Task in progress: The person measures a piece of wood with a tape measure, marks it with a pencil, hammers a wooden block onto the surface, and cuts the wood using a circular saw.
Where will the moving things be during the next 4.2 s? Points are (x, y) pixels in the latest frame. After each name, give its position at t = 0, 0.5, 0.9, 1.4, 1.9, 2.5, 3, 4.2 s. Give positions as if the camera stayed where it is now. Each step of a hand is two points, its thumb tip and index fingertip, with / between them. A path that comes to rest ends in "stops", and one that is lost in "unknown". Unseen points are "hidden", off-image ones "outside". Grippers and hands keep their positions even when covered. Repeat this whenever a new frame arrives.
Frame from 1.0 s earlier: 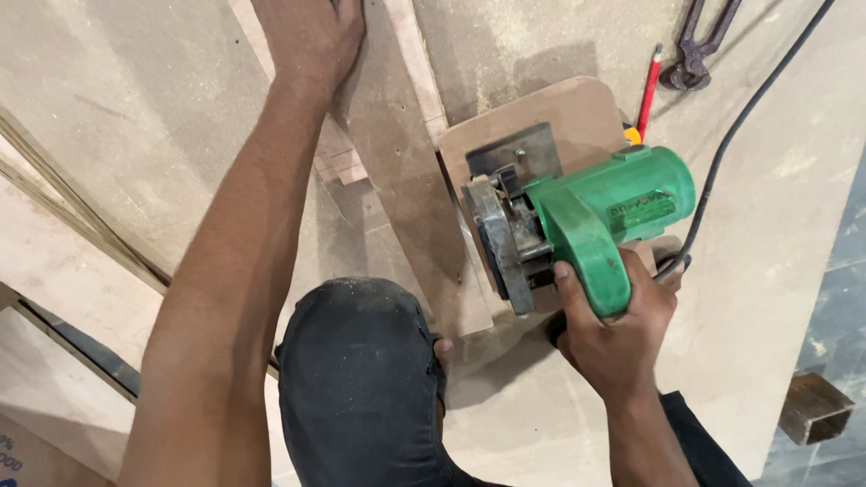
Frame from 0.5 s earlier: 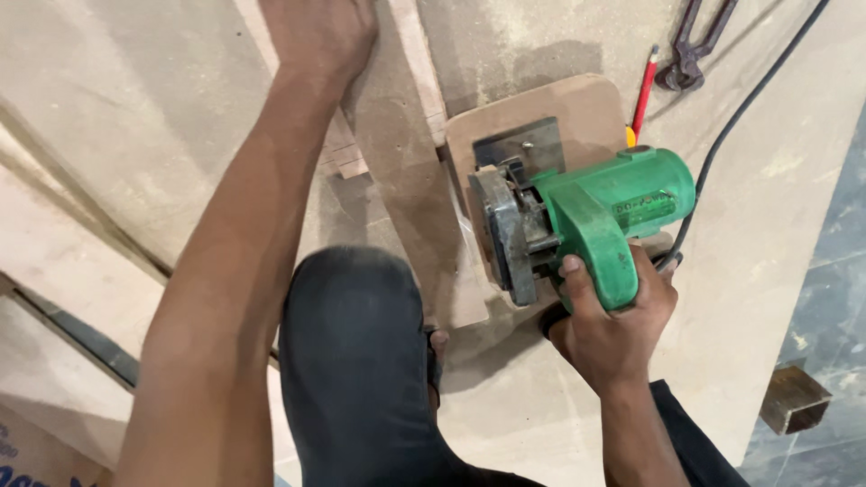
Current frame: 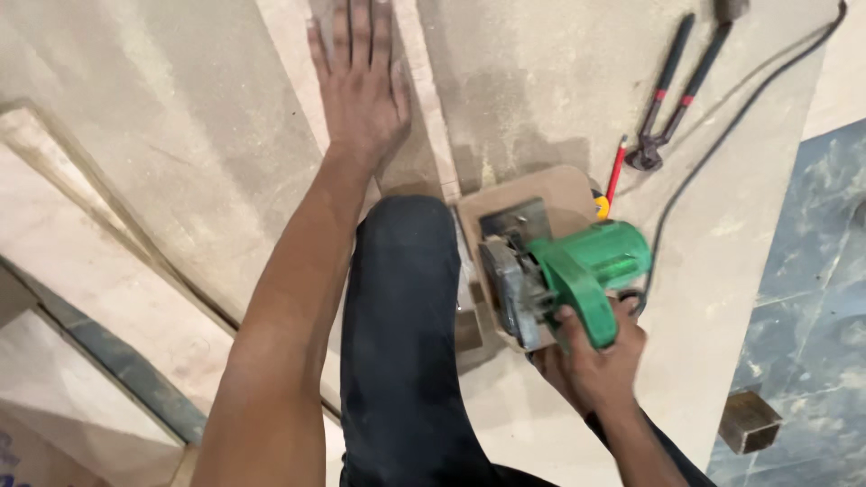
green circular saw with wooden base plate: (558, 268) (657, 294) (556, 252) (525, 238) (521, 229) (519, 222) (550, 242) (513, 212)
left hand: (399, 66)/outside (392, 66)/(378, 22) (404, 156)/(373, 27) (405, 160)/(369, 29) (406, 161)/(368, 29) (402, 161)/(372, 34) (407, 158)/(374, 30) (400, 163)/(368, 31)
right hand: (568, 309)/(572, 299) (658, 325)/(673, 314) (564, 297)/(565, 274) (522, 281)/(535, 271) (517, 271)/(526, 263) (514, 262)/(522, 257) (549, 279)/(564, 270) (509, 249)/(515, 248)

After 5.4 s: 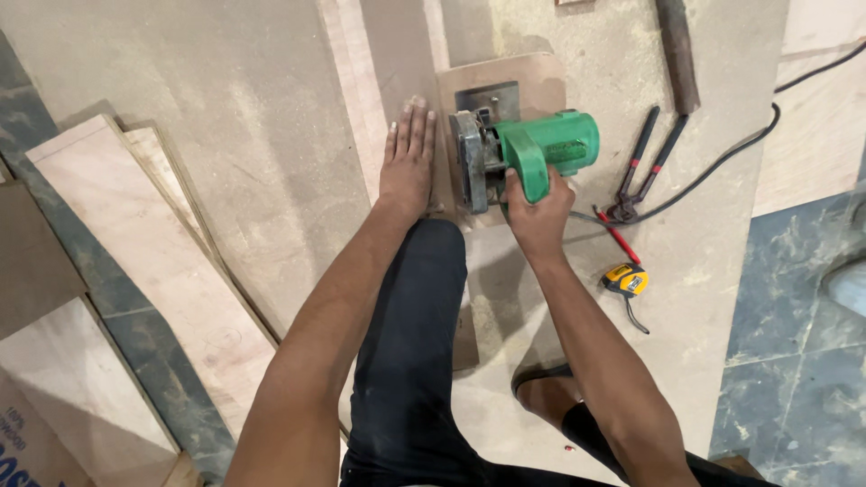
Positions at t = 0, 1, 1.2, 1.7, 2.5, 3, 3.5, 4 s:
green circular saw with wooden base plate: (517, 146) (505, 32) (504, 8) (495, 14) (510, 63) outside outside outside
left hand: (432, 200)/(428, 112) (429, 187)/(430, 113) (429, 184)/(431, 113) (417, 41)/outside outside outside outside outside
right hand: (511, 171)/(514, 177) (497, 37)/(500, 46) (496, 10)/(500, 16) (488, 31)/(490, 29) (505, 95)/(510, 96) (498, 13)/(504, 22) outside outside

